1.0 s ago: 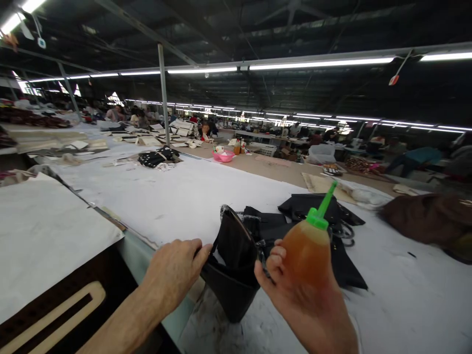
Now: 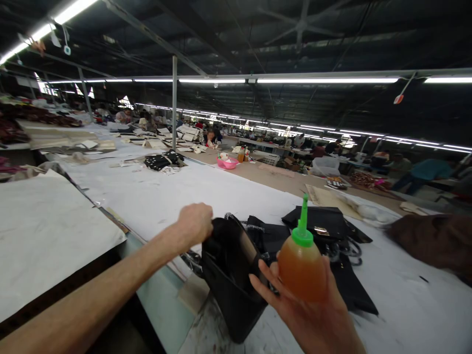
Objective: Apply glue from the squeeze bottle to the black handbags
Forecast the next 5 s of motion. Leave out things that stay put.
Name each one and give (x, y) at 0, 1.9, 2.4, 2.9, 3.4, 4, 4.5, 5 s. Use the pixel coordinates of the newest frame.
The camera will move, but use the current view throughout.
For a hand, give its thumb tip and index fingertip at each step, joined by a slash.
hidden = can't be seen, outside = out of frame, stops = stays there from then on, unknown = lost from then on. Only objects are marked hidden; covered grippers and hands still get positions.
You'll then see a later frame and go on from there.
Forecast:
black handbag: hidden (227, 271) (233, 268) (185, 316) outside outside outside outside
glue squeeze bottle with green nozzle: (302, 265) hidden hidden hidden (299, 303) (286, 295) (286, 300) (282, 300)

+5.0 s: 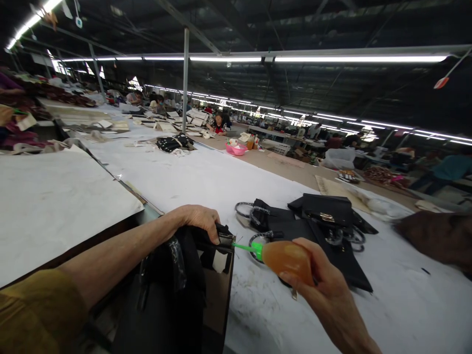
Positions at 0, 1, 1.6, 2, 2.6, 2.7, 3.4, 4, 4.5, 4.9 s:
black handbag: (178, 293) (203, 274) (202, 275) (203, 274) (203, 275) (203, 275) (203, 273) (208, 233) (207, 238) (206, 240)
glue squeeze bottle with green nozzle: (285, 261) (280, 245) (279, 244) (277, 247) (277, 260) (277, 263) (278, 283) (293, 266) (275, 243) (269, 238)
left hand: (215, 244)/(218, 245) (224, 235)/(225, 233) (222, 234)/(224, 232) (223, 234)/(224, 232) (222, 234)/(224, 232) (222, 234)/(224, 232) (222, 235)/(225, 234) (227, 200)/(233, 201) (228, 211)/(230, 209) (227, 213)/(229, 211)
right hand: (284, 267)/(291, 244) (278, 249)/(286, 235) (277, 248)/(286, 235) (275, 252)/(284, 238) (274, 264)/(281, 249) (273, 269)/(280, 251) (274, 289)/(280, 268) (294, 269)/(299, 252) (275, 246)/(283, 235) (267, 240)/(276, 230)

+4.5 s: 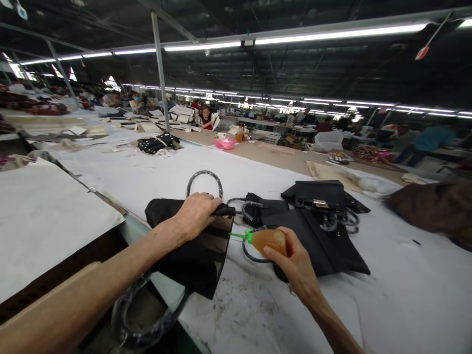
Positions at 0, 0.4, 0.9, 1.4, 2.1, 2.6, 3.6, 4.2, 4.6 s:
black handbag: (190, 248) (189, 250) (185, 258) (180, 269) (180, 276) (178, 281) (175, 284) stops
glue squeeze bottle with green nozzle: (268, 242) (261, 237) (258, 243) (259, 253) (260, 254) (263, 262) (263, 269) (260, 281) (260, 291)
left hand: (213, 214)/(215, 211) (211, 217)/(214, 214) (207, 226)/(213, 220) (202, 240)/(209, 235) (199, 248)/(209, 240) (198, 251)/(208, 244) (195, 263)/(205, 248) (195, 264)/(205, 250) (193, 267)/(204, 251)
right hand: (266, 246)/(276, 231) (258, 240)/(268, 227) (255, 246)/(264, 233) (255, 256)/(263, 243) (256, 259)/(266, 243) (260, 263)/(268, 253) (261, 271)/(267, 262) (259, 282)/(264, 271) (259, 294)/(262, 280)

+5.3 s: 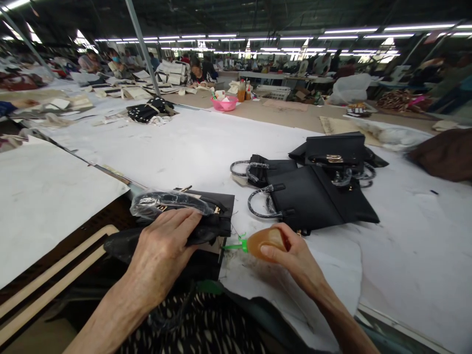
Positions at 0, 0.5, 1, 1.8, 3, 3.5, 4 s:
black handbag: (176, 244) (177, 242) (176, 242) (179, 241) (177, 241) (176, 240) (180, 235)
glue squeeze bottle with green nozzle: (264, 245) (269, 254) (265, 250) (270, 269) (273, 273) (267, 255) (263, 232)
left hand: (196, 231)/(203, 215) (199, 230)/(204, 216) (198, 231)/(205, 216) (197, 223)/(205, 209) (196, 219)/(201, 202) (196, 214)/(202, 197) (197, 201)/(203, 196)
right hand: (263, 247)/(267, 236) (267, 256)/(271, 244) (263, 253)/(269, 243) (271, 267)/(273, 261) (274, 267)/(275, 265) (265, 257)/(273, 242) (259, 239)/(269, 219)

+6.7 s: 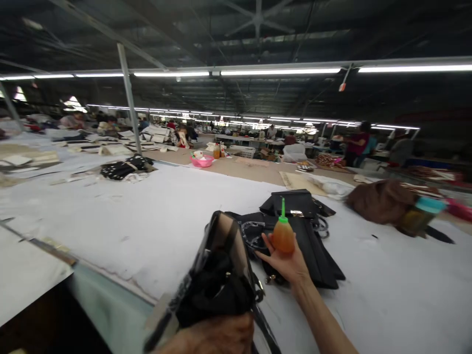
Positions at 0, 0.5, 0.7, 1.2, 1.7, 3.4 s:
black handbag: (215, 280) (211, 273) (208, 277) (198, 254) (231, 296) (221, 288)
glue squeeze bottle with green nozzle: (283, 236) (281, 245) (284, 248) (318, 275) (339, 278) (282, 244)
left hand: (241, 333)/(234, 330) (243, 305)/(235, 276) (264, 269)/(240, 256) (190, 229)/(196, 228) (199, 286)/(202, 299) (209, 249)/(213, 247)
right hand: (289, 231)/(279, 233) (287, 240)/(278, 241) (290, 243)/(282, 244) (328, 270)/(307, 266) (344, 275)/(323, 262) (297, 231)/(273, 232)

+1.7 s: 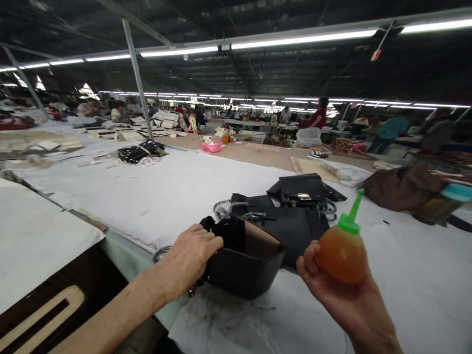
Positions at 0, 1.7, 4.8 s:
black handbag: (237, 258) (229, 253) (160, 274)
glue squeeze bottle with green nozzle: (342, 252) (287, 217) hidden
left hand: (210, 248)/(213, 258) (219, 221)/(223, 220) (195, 215)/(189, 212)
right hand: (347, 249)/(327, 237) (303, 206)/(279, 207) unknown

